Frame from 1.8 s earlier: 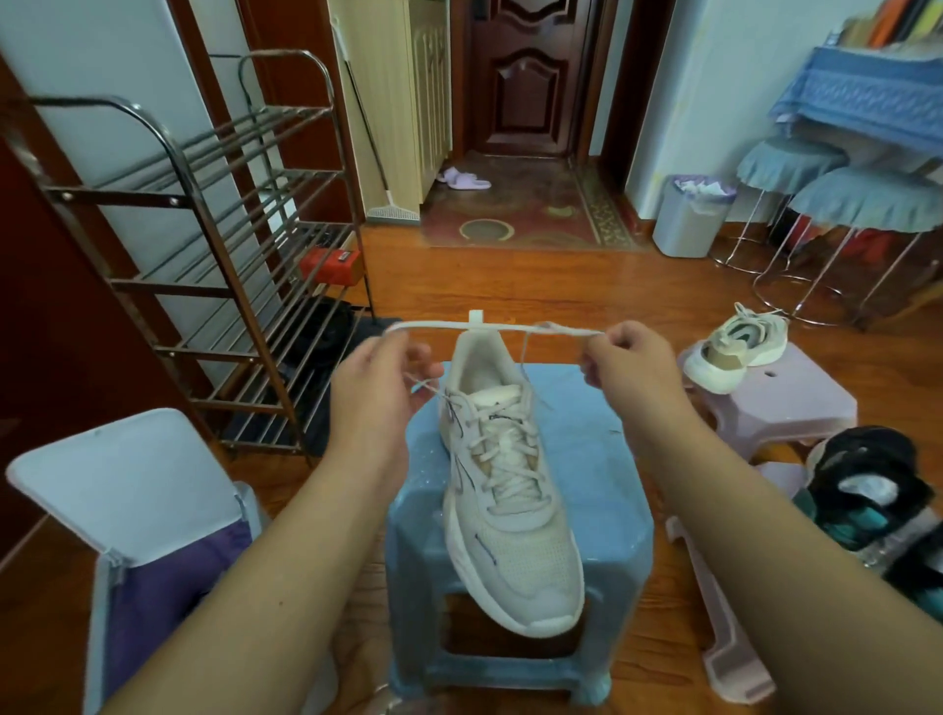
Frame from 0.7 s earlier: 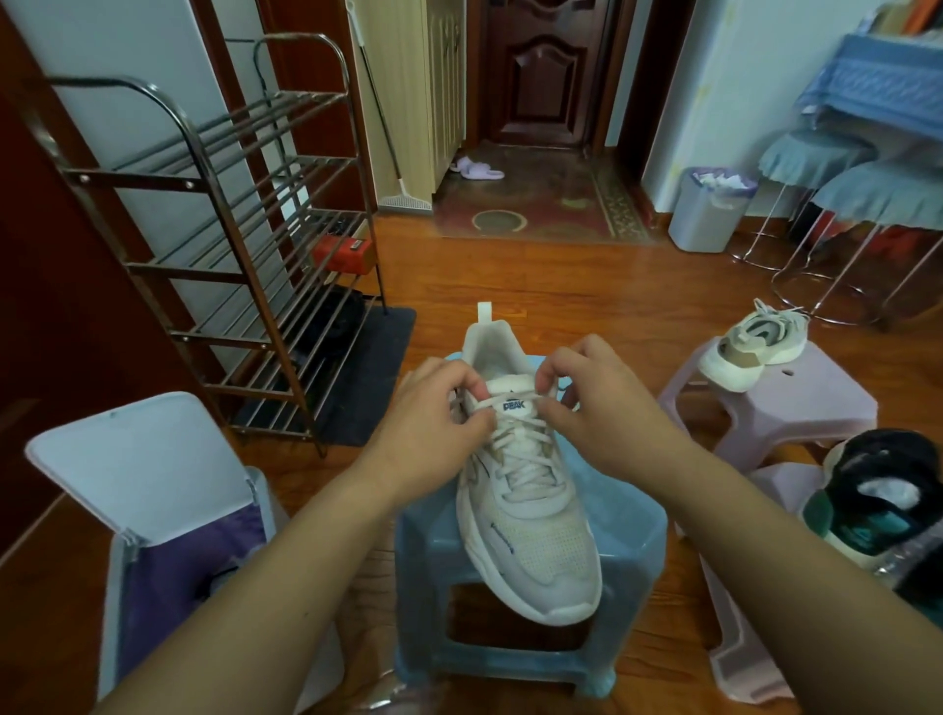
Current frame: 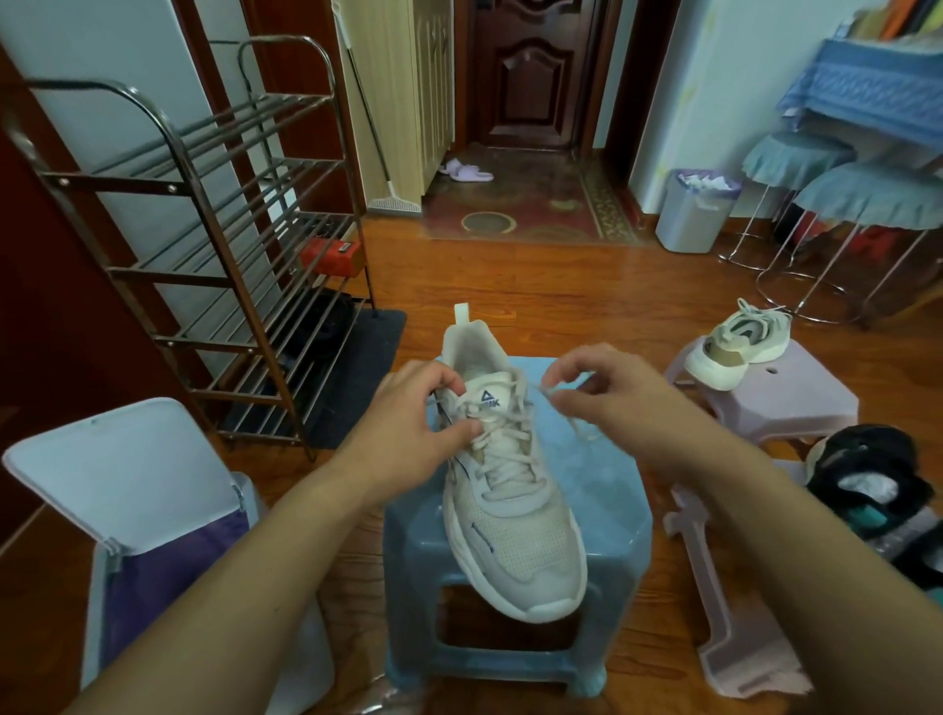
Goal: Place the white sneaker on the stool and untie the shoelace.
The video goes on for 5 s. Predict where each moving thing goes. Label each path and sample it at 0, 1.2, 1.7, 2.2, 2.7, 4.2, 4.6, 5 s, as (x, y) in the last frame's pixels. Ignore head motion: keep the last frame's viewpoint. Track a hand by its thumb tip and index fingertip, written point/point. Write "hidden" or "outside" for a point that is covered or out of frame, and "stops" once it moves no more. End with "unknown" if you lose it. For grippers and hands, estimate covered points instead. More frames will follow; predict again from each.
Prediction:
white sneaker: (507, 472) (509, 474) (510, 478) (513, 479) (507, 475) (520, 489) (506, 485) (495, 449)
white shoelace: (510, 438) (508, 438) (507, 451) (517, 448) (528, 434) (517, 468) (486, 444) (474, 441)
left hand: (483, 424)/(467, 395) (491, 421)/(479, 392) (491, 422)/(479, 391) (489, 432)/(467, 401) (441, 425)/(461, 396) (478, 438)/(488, 428) (470, 441)/(496, 402) (464, 440)/(491, 408)
right hand: (545, 387)/(540, 383) (518, 376)/(525, 361) (478, 402)/(498, 421) (518, 380)/(520, 396) (601, 362)/(601, 379) (490, 406)/(502, 430) (467, 476)/(507, 504) (441, 522)/(457, 545)

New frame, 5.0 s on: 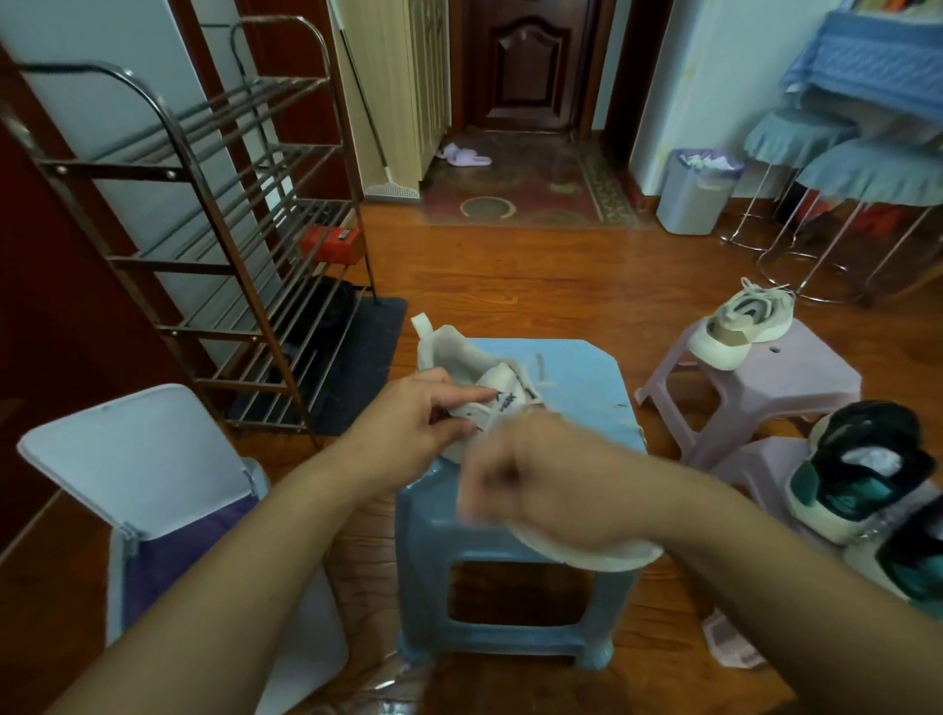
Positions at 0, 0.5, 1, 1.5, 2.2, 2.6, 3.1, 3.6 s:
white sneaker: (504, 427) (525, 472) (525, 488) (533, 462) (530, 473) (536, 463) (534, 464) (541, 482)
white shoelace: (486, 417) (504, 464) (478, 474) (525, 439) (493, 430) (546, 411) (543, 440) (546, 455)
left hand: (473, 419)/(500, 387) (476, 420)/(501, 383) (474, 420)/(499, 390) (467, 422)/(492, 393) (467, 419)/(494, 392) (463, 421)/(494, 396) (462, 422)/(485, 384) (502, 445)/(514, 427)
right hand: (455, 496)/(472, 517) (485, 386)/(527, 415) (473, 463)/(475, 480) (540, 408)/(531, 397) (502, 409)/(488, 387) (629, 352)/(619, 339) (707, 360)/(708, 360) (518, 404)/(566, 417)

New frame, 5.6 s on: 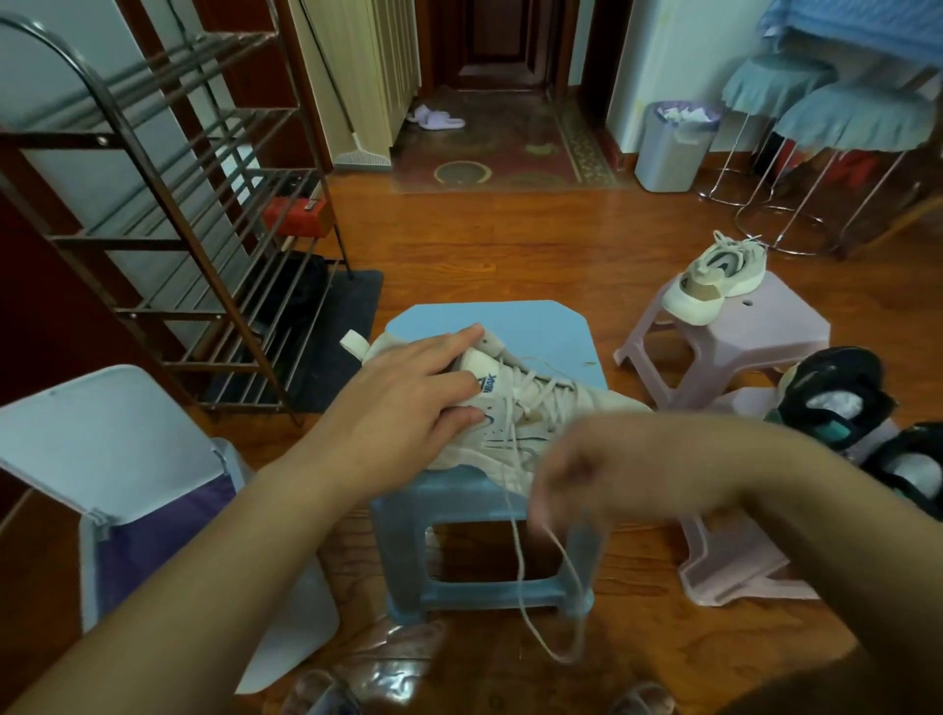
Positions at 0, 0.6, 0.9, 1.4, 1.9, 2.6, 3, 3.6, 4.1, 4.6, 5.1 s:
white sneaker: (508, 420) (505, 418) (526, 442) (531, 445) (531, 446) (533, 443) (533, 443) (533, 441) (525, 447) (517, 443) (508, 439)
white shoelace: (519, 486) (516, 498) (507, 449) (521, 429) (528, 425) (540, 408) (554, 385) (558, 408) (523, 428) (520, 418) (525, 429)
left hand: (484, 416)/(463, 418) (479, 431)/(463, 435) (478, 435)/(463, 440) (476, 438)/(456, 446) (475, 440)/(458, 446) (476, 438)/(463, 442) (475, 439)/(461, 444) (474, 440)/(464, 444) (478, 438)/(462, 445) (478, 438)/(465, 446) (481, 424)/(470, 430)
right hand: (524, 510)/(540, 522) (548, 535)/(536, 545) (534, 408)/(517, 401) (540, 387)/(532, 393) (527, 397)/(521, 394) (559, 363)/(551, 355) (647, 302)/(648, 305) (687, 303)/(682, 312) (526, 427)/(528, 426) (506, 407)/(524, 419) (504, 384)/(530, 435)

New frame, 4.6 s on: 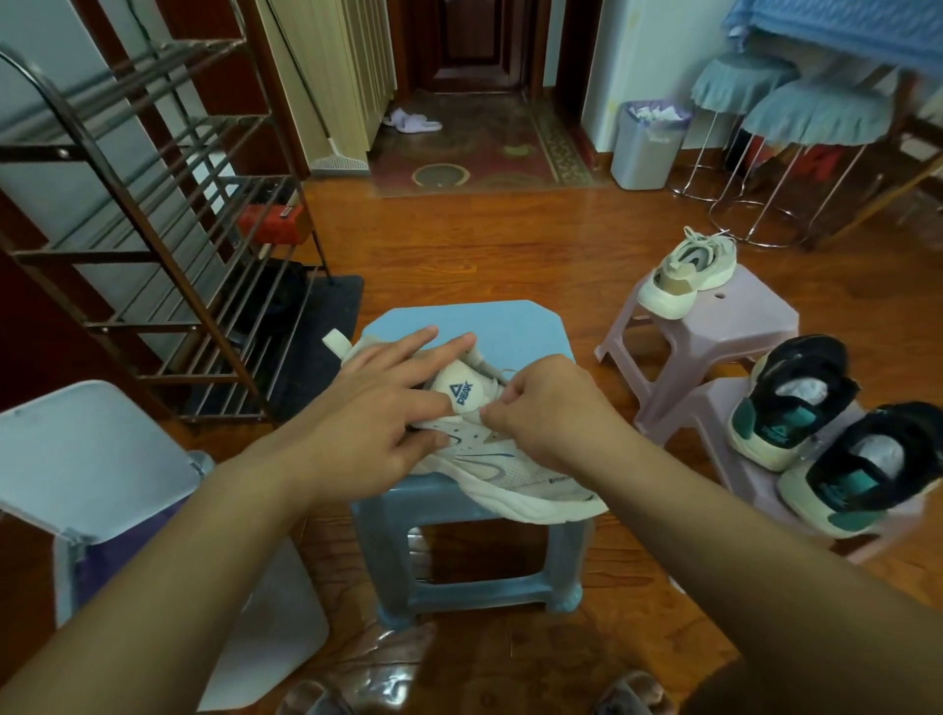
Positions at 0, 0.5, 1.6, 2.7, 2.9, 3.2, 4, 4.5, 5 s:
white shoelace: (494, 417) (498, 428) (504, 472) (501, 461) (497, 457) (499, 460) (497, 447) (496, 458) (493, 461)
right hand: (480, 407)/(498, 418) (476, 384)/(503, 433) (492, 456)/(528, 482) (469, 398)/(496, 424) (478, 405)/(491, 418) (465, 389)/(497, 419) (517, 417)/(504, 405) (522, 411)/(508, 386) (506, 445)/(497, 436)

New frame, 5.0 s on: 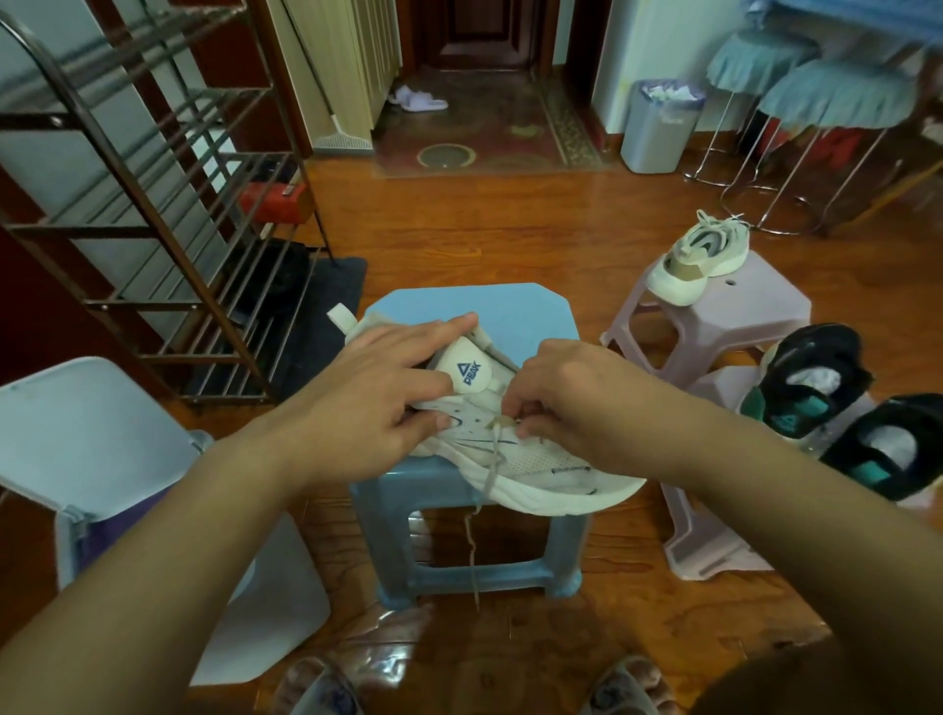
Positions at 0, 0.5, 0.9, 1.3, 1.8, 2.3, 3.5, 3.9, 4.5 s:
white shoelace: (498, 445) (498, 432) (572, 379) (509, 424) (521, 393) (535, 371) (519, 459) (509, 459) (509, 553)
left hand: (456, 420)/(427, 429) (455, 419)/(438, 428) (458, 420)/(434, 427) (454, 420)/(427, 429) (463, 412)/(445, 418) (457, 406)/(439, 414) (457, 417)/(442, 428) (456, 406)/(441, 418) (456, 407)/(443, 419)
right hand: (512, 428)/(503, 419) (515, 410)/(490, 384) (716, 315)/(723, 311) (519, 418)/(518, 407) (494, 385)/(542, 411) (514, 434)/(524, 444) (491, 380)/(525, 406) (503, 436)/(544, 473) (505, 508)/(529, 525)

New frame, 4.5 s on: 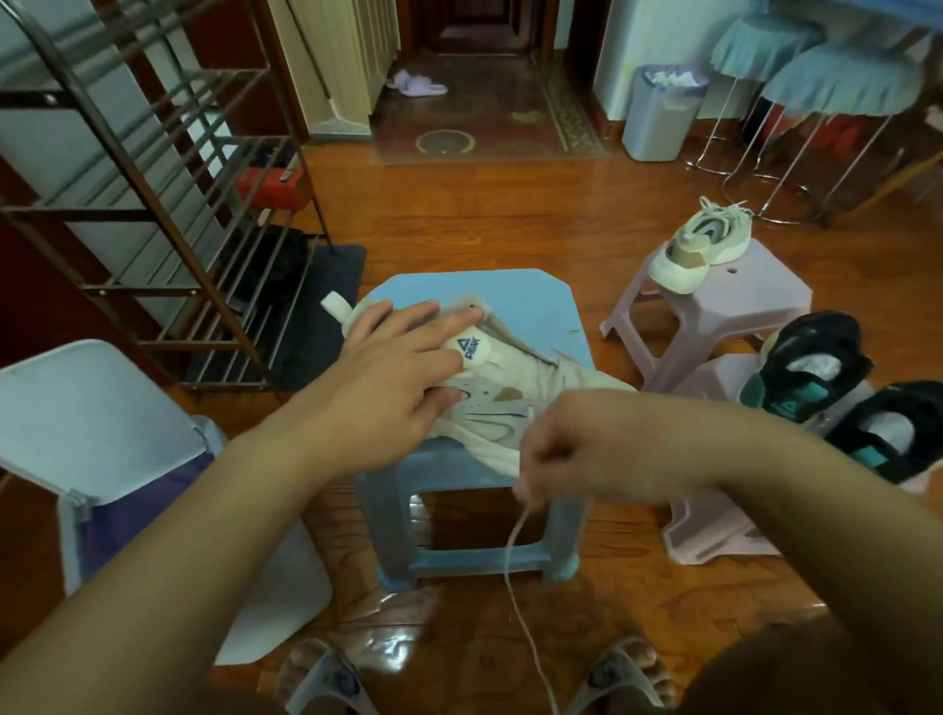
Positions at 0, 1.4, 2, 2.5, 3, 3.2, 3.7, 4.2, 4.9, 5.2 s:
white sneaker: (498, 398) (494, 401) (473, 364) (472, 365) (467, 361) (468, 362) (470, 363) (466, 366) (475, 367) (486, 374)
white shoelace: (516, 534) (553, 443) (513, 393) (520, 393) (505, 407) (507, 410) (511, 416) (515, 434) (520, 402) (512, 399)
left hand: (462, 391)/(449, 403) (496, 431)/(479, 429) (435, 377)/(432, 374) (454, 372)/(436, 379) (450, 371)/(436, 380) (450, 377)/(433, 385) (449, 372)/(434, 382) (452, 375)/(438, 381) (454, 380)/(436, 389) (446, 390)/(437, 396)
right hand: (512, 489)/(536, 506) (524, 375)/(528, 379) (522, 393)/(518, 404) (508, 327)/(527, 355) (500, 365)/(524, 407) (482, 326)/(521, 358) (514, 475)/(548, 493) (490, 386)/(508, 399) (511, 359)/(515, 363) (546, 322)/(541, 325)

